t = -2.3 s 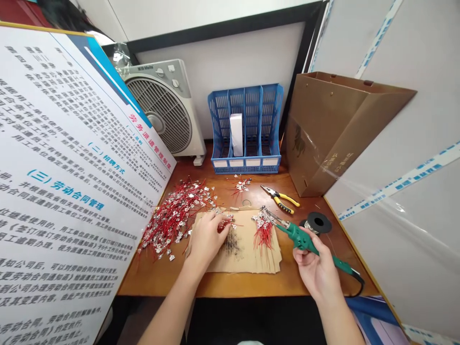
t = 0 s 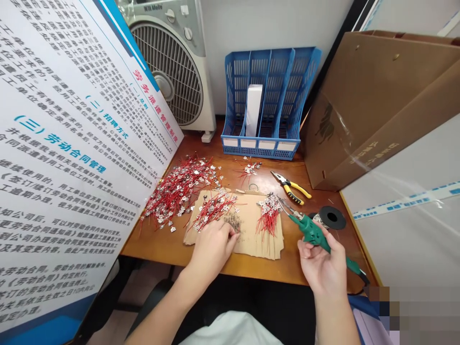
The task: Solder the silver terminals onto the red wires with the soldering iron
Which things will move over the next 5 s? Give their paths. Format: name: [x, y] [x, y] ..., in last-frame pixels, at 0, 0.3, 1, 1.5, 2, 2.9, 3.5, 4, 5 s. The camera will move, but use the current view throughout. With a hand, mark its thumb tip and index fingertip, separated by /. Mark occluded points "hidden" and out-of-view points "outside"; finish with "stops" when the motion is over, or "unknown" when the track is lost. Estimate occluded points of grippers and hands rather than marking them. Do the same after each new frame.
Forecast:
green soldering iron: [318, 237] [319, 236] [311, 241] [295, 251] stops
left hand: [233, 234]/[231, 240] [230, 236]/[231, 239] [224, 232]/[226, 236] [232, 234]/[234, 238] [233, 236]/[235, 239] [233, 235]/[235, 239] stops
right hand: [325, 229]/[314, 224] [325, 230]/[313, 224] [313, 236]/[304, 225] [291, 245]/[284, 233] [288, 246]/[279, 236] stops

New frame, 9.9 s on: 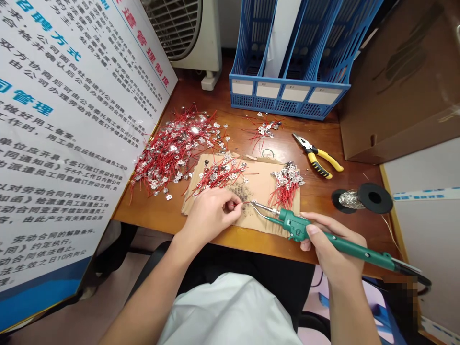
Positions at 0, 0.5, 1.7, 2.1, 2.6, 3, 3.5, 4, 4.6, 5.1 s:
green soldering iron: [310, 230] [310, 230] [310, 230] [310, 230] [310, 230] [310, 230] [319, 230] [329, 230] [339, 228] [342, 228]
right hand: [304, 224]/[299, 216] [304, 222]/[299, 215] [303, 220]/[301, 214] [303, 221]/[300, 215] [303, 220]/[300, 214] [303, 221]/[301, 214] [315, 221]/[311, 214] [329, 220]/[320, 213] [347, 220]/[331, 212] [350, 219]/[331, 212]

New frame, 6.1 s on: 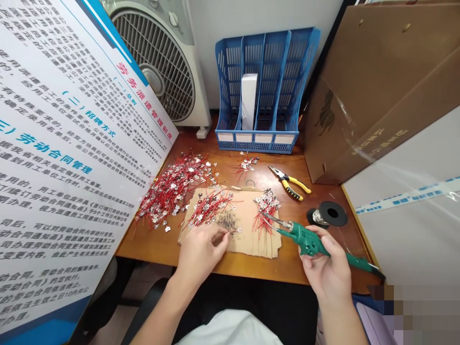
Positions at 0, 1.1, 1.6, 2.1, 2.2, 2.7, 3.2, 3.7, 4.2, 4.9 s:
green soldering iron: [317, 244] [328, 239] [320, 235] [318, 235] [319, 235] [320, 236] [319, 235] [298, 248] [290, 247] [289, 246]
red wire with silver terminal: [231, 231] [247, 200] hidden hidden hidden hidden hidden hidden hidden hidden
red wire with silver terminal: hidden hidden hidden [227, 208] [229, 206] [229, 194] [232, 225] stops
left hand: [222, 234]/[226, 236] [245, 204]/[246, 205] [227, 223]/[233, 219] [223, 205]/[232, 203] [226, 203]/[232, 203] [230, 197]/[232, 198] [226, 229]/[232, 229] stops
right hand: [320, 235]/[307, 229] [351, 233]/[322, 227] [343, 232]/[320, 227] [336, 230]/[319, 225] [335, 230]/[319, 225] [336, 229]/[320, 224] [333, 229]/[318, 225] [297, 240]/[288, 230] [284, 239]/[278, 231] [282, 239]/[275, 230]

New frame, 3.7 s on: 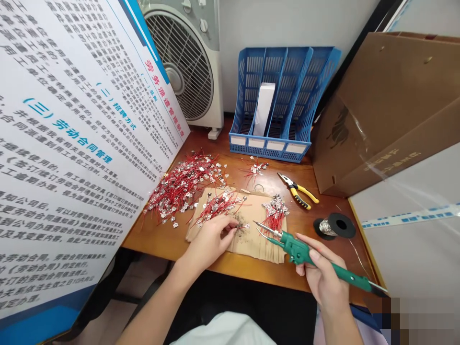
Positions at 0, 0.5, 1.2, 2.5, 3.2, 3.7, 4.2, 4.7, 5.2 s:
green soldering iron: [308, 255] [298, 254] stops
right hand: [308, 247]/[297, 236] [293, 245]/[286, 236] [290, 245]/[283, 236] [291, 243]/[283, 236] [292, 243]/[284, 235] [294, 245]/[288, 236] [293, 246]/[289, 237] stops

